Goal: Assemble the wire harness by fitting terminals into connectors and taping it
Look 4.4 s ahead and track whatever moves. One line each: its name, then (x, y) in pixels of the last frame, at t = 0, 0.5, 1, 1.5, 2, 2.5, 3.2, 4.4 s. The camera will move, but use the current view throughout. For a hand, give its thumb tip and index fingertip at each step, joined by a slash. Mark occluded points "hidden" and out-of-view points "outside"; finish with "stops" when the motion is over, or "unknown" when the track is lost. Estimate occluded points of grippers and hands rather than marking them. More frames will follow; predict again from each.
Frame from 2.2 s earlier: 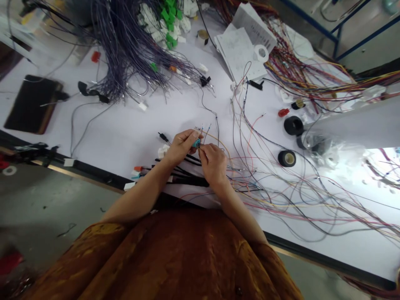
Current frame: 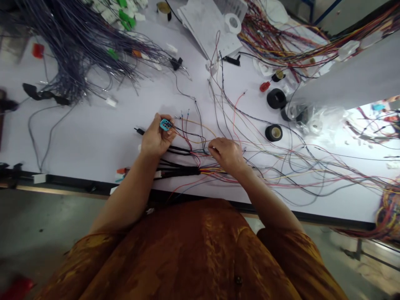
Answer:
blue connector: (165, 125) (167, 125) (169, 124) (169, 123) (176, 128) (170, 126) (161, 123) (161, 123)
multicolored wire harness with black sleeves: (202, 169) (202, 168) (201, 168) (200, 167) (200, 168) (206, 169) (204, 170) (212, 173)
left hand: (158, 107)/(169, 118) (159, 106)/(171, 119) (162, 108)/(173, 115) (164, 109)/(174, 113) (172, 117)/(182, 119) unknown
right hand: (209, 148)/(208, 151) (209, 139)/(202, 138) (186, 121)/(187, 123) (185, 127)/(186, 131) (183, 129)/(183, 133) (193, 128)/(188, 134) (259, 167)/(255, 168) (294, 164)/(277, 159)

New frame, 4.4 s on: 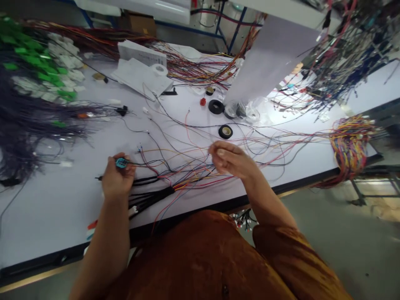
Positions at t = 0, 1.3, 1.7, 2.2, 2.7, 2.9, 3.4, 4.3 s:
blue connector: (121, 163) (126, 160) (125, 161) (112, 158) (101, 172) (107, 173) (103, 170) (120, 159)
multicolored wire harness with black sleeves: (176, 186) (166, 184) (166, 185) (167, 188) (173, 187) (174, 189) (171, 187) (172, 185)
left hand: (110, 156)/(123, 155) (118, 153)/(129, 149) (116, 154)/(129, 151) (114, 157)/(114, 152) (117, 165)/(108, 157) (120, 162)/(115, 159) (117, 164)/(115, 162) unknown
right hand: (216, 152)/(210, 153) (133, 159)/(136, 162) (133, 159)/(135, 164) (133, 167)/(136, 174) (135, 171)/(136, 178) (143, 169)/(139, 174) (144, 246)/(147, 244) (172, 179)/(170, 182)

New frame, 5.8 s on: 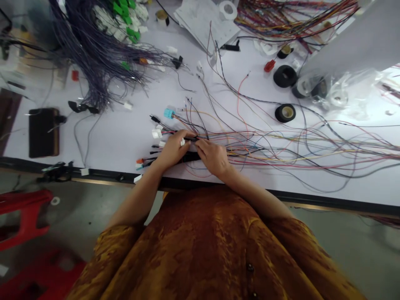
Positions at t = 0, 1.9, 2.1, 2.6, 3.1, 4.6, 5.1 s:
small white connector: (183, 142) (182, 138) (184, 137) (180, 136) (179, 133) (187, 140) (183, 127)
left hand: (190, 143)/(195, 138) (193, 135)/(193, 141) (195, 137)/(194, 141) (178, 127)/(188, 131) (176, 132)/(181, 127) (186, 139)/(189, 135) (180, 127)/(182, 123)

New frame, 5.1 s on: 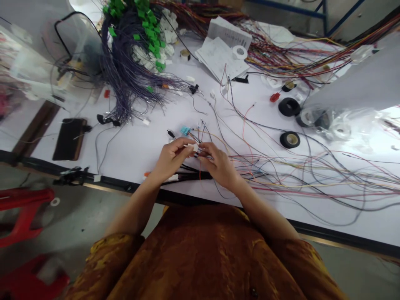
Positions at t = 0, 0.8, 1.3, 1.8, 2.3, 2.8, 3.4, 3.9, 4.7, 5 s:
blue connector: (185, 131) (178, 134) (172, 136) (176, 137) (188, 128) (189, 129) (188, 128) (187, 128) (181, 131) (181, 132)
small white connector: (194, 148) (177, 120) (174, 127) (177, 129) (193, 122) (193, 117) hidden hidden hidden (182, 122)
left hand: (192, 148)/(194, 144) (187, 126)/(186, 123) (187, 128)/(181, 135) (186, 132)/(181, 138) (202, 140)/(200, 145) (202, 137)/(201, 142) (200, 135)/(201, 140) (200, 136)/(201, 141) (197, 139)/(194, 142) (198, 139)/(195, 146)
right hand: (201, 155)/(200, 152) (189, 132)/(188, 140) (199, 154)/(198, 161) (190, 152)/(187, 153) (201, 148)/(197, 154) (186, 122)/(188, 124) (185, 117)/(189, 121) (184, 115)/(189, 120) (209, 154)/(210, 157) (242, 86)/(238, 94)

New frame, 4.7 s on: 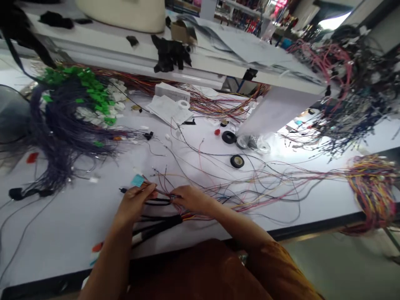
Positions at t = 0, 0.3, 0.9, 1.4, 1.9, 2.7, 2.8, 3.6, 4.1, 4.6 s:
white connector with wires: (175, 133) (175, 133) (170, 135) (168, 133) (175, 129) (186, 122) (187, 121) (147, 166) stops
multicolored wire harness with black sleeves: (184, 217) (183, 214) (184, 215) (183, 214) (184, 214) (181, 213) (184, 215) (178, 216) stops
right hand: (173, 195)/(175, 197) (190, 129)/(188, 135) (169, 127)/(171, 131) (164, 130)/(165, 132) (168, 129)/(175, 119) unknown

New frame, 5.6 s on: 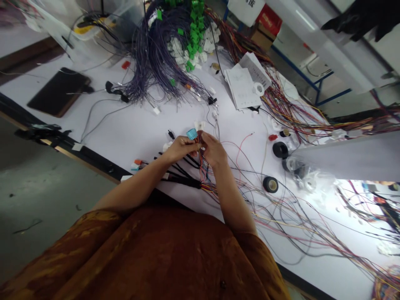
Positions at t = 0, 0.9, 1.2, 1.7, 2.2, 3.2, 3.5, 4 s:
right hand: (200, 131)/(197, 133) (202, 125)/(201, 126) (198, 124)/(200, 125) (199, 124)/(200, 124) (207, 122)/(206, 126) unknown

